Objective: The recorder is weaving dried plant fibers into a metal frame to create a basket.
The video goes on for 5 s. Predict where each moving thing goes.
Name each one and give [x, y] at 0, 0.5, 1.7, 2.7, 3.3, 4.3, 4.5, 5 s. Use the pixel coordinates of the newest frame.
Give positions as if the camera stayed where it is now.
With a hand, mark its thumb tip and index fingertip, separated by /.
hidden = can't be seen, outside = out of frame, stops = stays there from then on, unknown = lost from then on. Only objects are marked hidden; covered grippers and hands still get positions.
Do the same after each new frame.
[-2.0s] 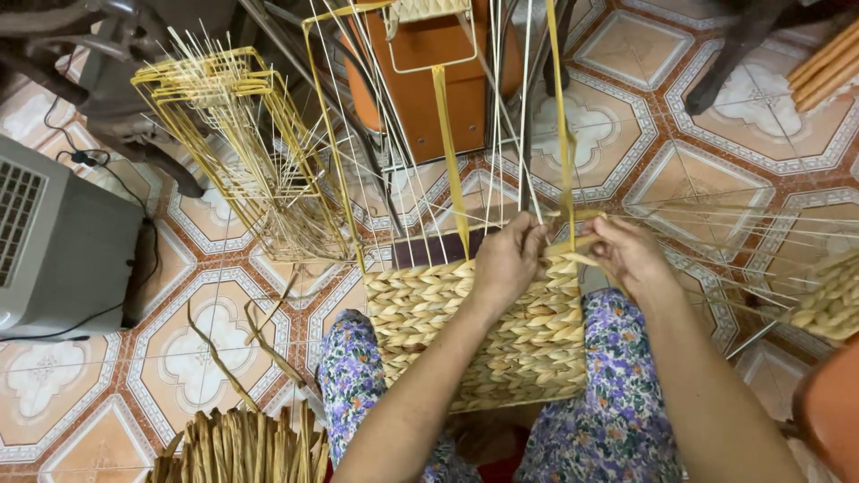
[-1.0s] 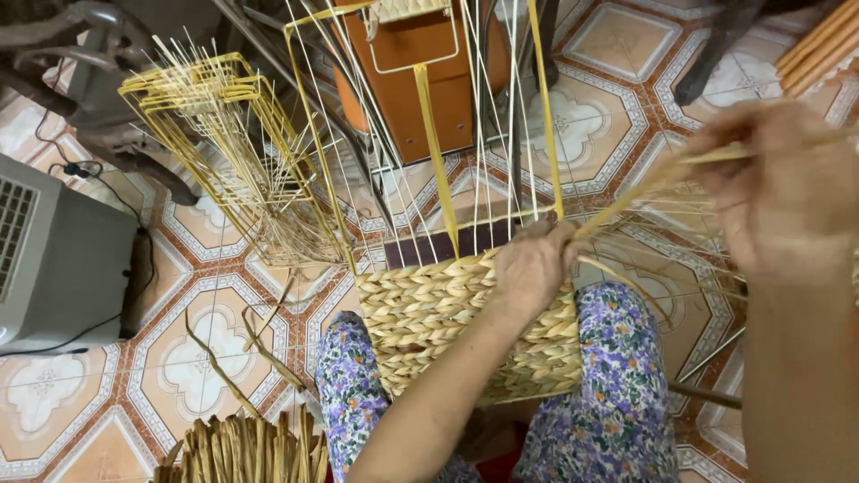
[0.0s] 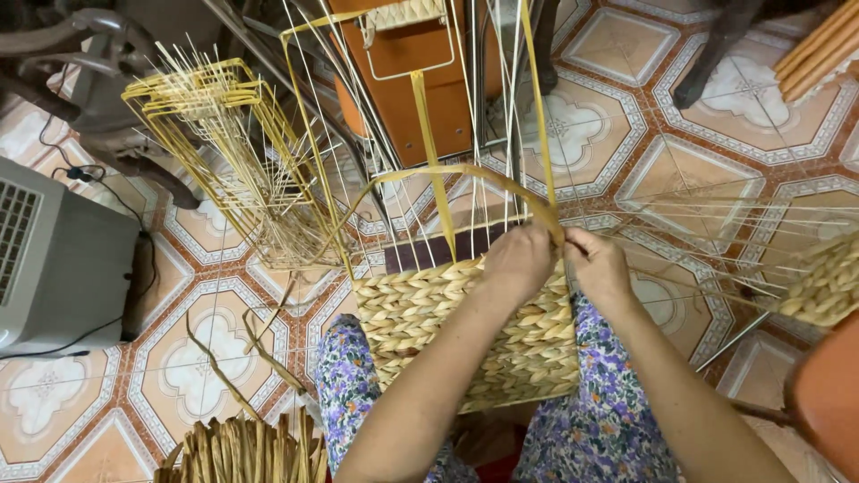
dried plant fiber strand: [436, 169] [434, 183] [480, 89] [524, 241] [513, 240] [456, 337] [487, 324] [500, 285]
left hand: [546, 243]/[538, 234] [537, 237]/[538, 235] [538, 224]/[529, 227] [523, 272]/[509, 244] [509, 236]/[504, 245] [534, 235]/[527, 224] [532, 242]/[522, 203] [518, 243]/[510, 207]
right hand: [565, 247]/[559, 237] [559, 250]/[550, 237] [557, 224]/[551, 217] [537, 226]/[539, 219] [526, 231]/[520, 229] [543, 222]/[533, 217] [543, 221]/[534, 216] [528, 228]/[521, 220]

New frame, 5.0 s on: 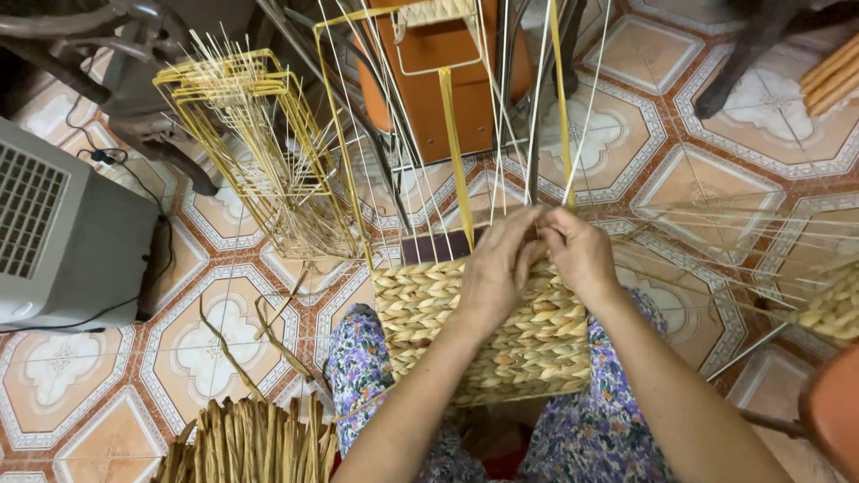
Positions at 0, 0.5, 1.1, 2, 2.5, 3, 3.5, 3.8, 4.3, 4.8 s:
dried plant fiber strand: [517, 288] [521, 280] [482, 320] stops
orange chair with metal legs: [443, 78] [443, 78] [443, 78] [443, 78] [443, 78] [443, 78] [443, 78] [443, 78] [443, 78] [425, 70]
left hand: [540, 247]/[534, 211] [514, 247]/[503, 247] [361, 285]/[373, 294] [378, 294]/[401, 290] [370, 307]/[388, 300] [395, 309]/[419, 312] [374, 316]/[401, 315] [373, 311]/[393, 307] stops
right hand: [547, 233]/[540, 225] [548, 230]/[548, 226] [589, 242]/[574, 236] [578, 247]/[564, 243] [590, 252]/[566, 253] [565, 281]/[552, 292] [565, 284]/[554, 294] [566, 243]/[556, 247] [522, 83]/[524, 82] [520, 73]/[524, 100]

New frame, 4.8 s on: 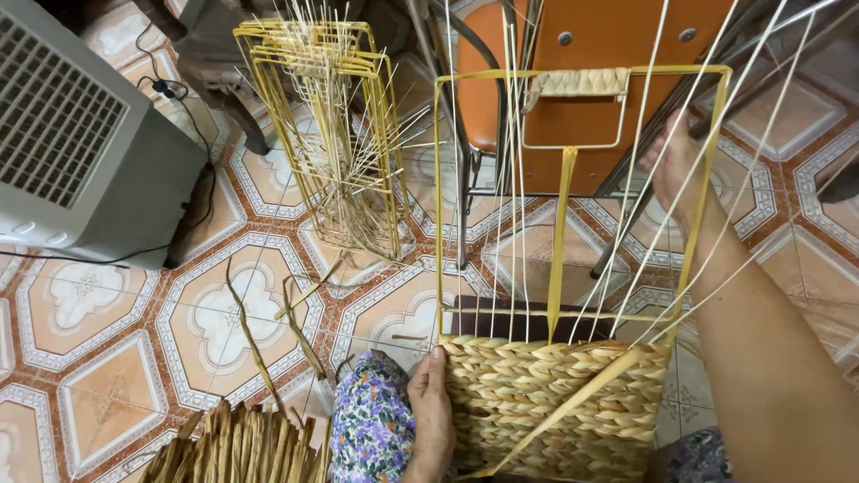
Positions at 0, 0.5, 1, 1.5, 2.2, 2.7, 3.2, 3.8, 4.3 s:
partly woven basket panel on yellow metal frame: [552, 331] [551, 336] [553, 341] [554, 345] [562, 339] [565, 330] [563, 330] [565, 343] [563, 347]
dried plant fiber strand: [557, 413] [557, 413] [557, 413] [557, 413] [557, 413] [557, 413] [557, 413] [557, 413] [610, 401]
orange chair with metal legs: [591, 97] [585, 104] [566, 172] stops
left hand: [437, 353]/[458, 356] [436, 352]/[456, 353] [435, 356]/[456, 355] [434, 349]/[455, 358] [445, 344]/[465, 351] [454, 348]/[468, 345] [456, 351]/[468, 354] [473, 395]/[443, 362] [611, 369]/[596, 345]
right hand: [679, 109]/[671, 142] [682, 119]/[668, 151] [763, 243]/[693, 238] [684, 342]/[657, 336] [693, 332]/[662, 327] [705, 325]/[665, 322] [699, 327]/[673, 320] [696, 338]/[661, 329] [655, 345]/[667, 321]

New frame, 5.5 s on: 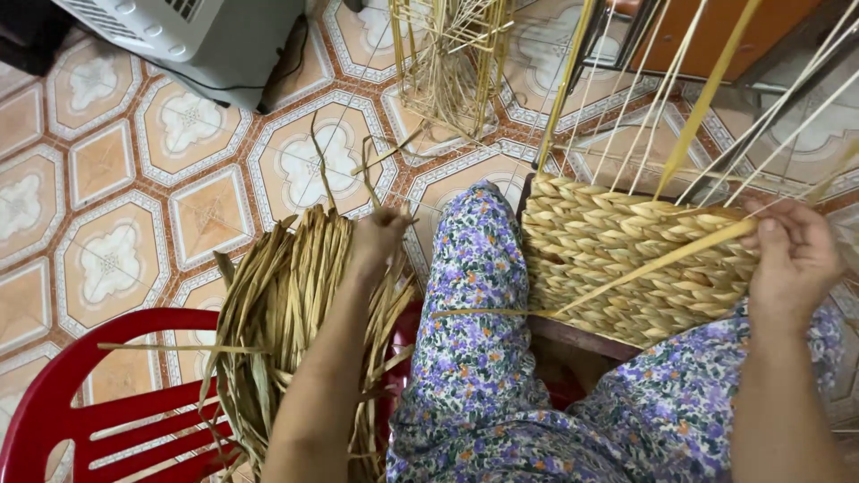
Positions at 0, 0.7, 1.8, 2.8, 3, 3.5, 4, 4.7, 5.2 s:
partly woven basket panel on yellow metal frame: [651, 208] [680, 214] [680, 212] [678, 206] [688, 206] [673, 205] [680, 204] [674, 207] [685, 204]
dried plant fiber strand: [611, 284] [762, 260] [766, 243] [755, 212] [685, 185] [651, 272] hidden hidden hidden
dried plant fiber strand: [380, 215] [582, 241] [585, 232] [576, 214] [580, 217] [589, 211] [574, 225] [578, 229] [607, 181]
left hand: [404, 215]/[405, 217] [793, 254]/[797, 239] [750, 290]/[772, 227] [709, 208]/[734, 193] [797, 235]/[782, 218] [796, 179]/[766, 208] [715, 207]/[740, 171] [687, 235]/[703, 215] [748, 235]/[756, 215]
right hand: [770, 226]/[775, 216] [791, 235]/[798, 232] [785, 214]/[798, 214] [752, 224]/[757, 217] [763, 216]/[761, 212] [775, 215]/[768, 206] [749, 226]/[745, 212] [799, 212]/[795, 205] [731, 222]/[734, 213]

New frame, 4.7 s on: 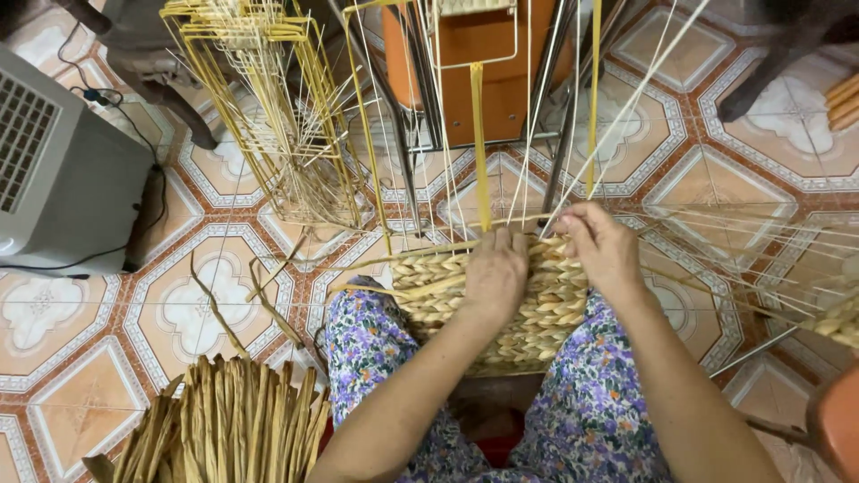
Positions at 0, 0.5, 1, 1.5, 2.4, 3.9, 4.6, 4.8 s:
dried plant fiber strand: [427, 288] [426, 245] [455, 217] [464, 210] [402, 302] [381, 351] [465, 249] [388, 236]
left hand: [506, 262]/[509, 243] [527, 254]/[523, 239] [528, 229]/[526, 229] [531, 217]/[534, 220] [488, 269]/[472, 236] [499, 238]/[491, 202] [457, 260]/[455, 248] [477, 254]/[465, 233]
right hand: [563, 220]/[561, 216] [530, 241]/[531, 233] [546, 233]/[548, 222] [552, 229]/[547, 218] [538, 239]/[533, 241] [515, 243]/[502, 235] [503, 245]/[498, 231] [492, 247]/[492, 236]

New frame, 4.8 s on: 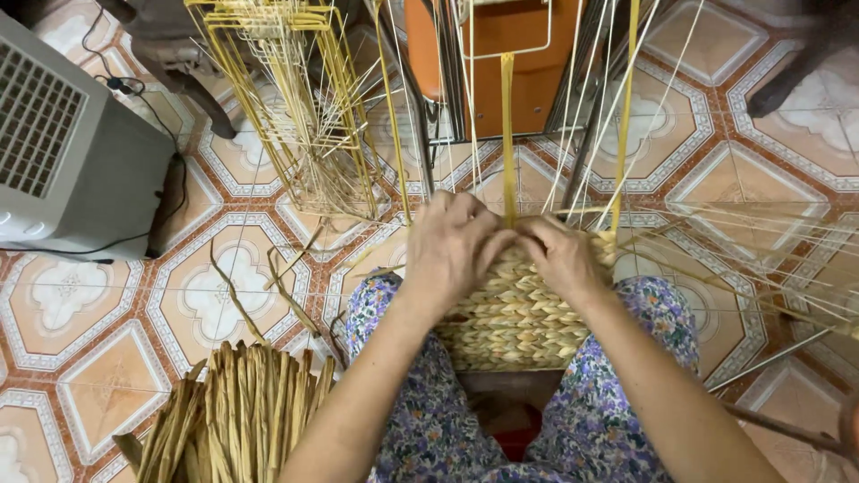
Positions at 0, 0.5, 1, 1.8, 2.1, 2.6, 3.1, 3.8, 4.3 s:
dried plant fiber strand: [416, 228] [465, 192] [468, 232] [586, 282] [579, 223] [535, 224] [513, 236] [478, 248] [452, 237]
left hand: [508, 246]/[497, 225] [503, 247]/[502, 241] [508, 232]/[506, 228] [507, 256]/[498, 259] [480, 237]/[469, 245] [473, 245]/[468, 247] [460, 265]/[459, 262] [514, 313]/[480, 257] [429, 241]/[427, 230]
right hand: [518, 240]/[519, 229] [533, 257]/[526, 228] [531, 250]/[524, 238] [534, 243]/[537, 238] [600, 229]/[598, 217] [611, 235]/[603, 228] [614, 233]/[601, 229] [612, 231]/[597, 231] [496, 248]/[495, 235]

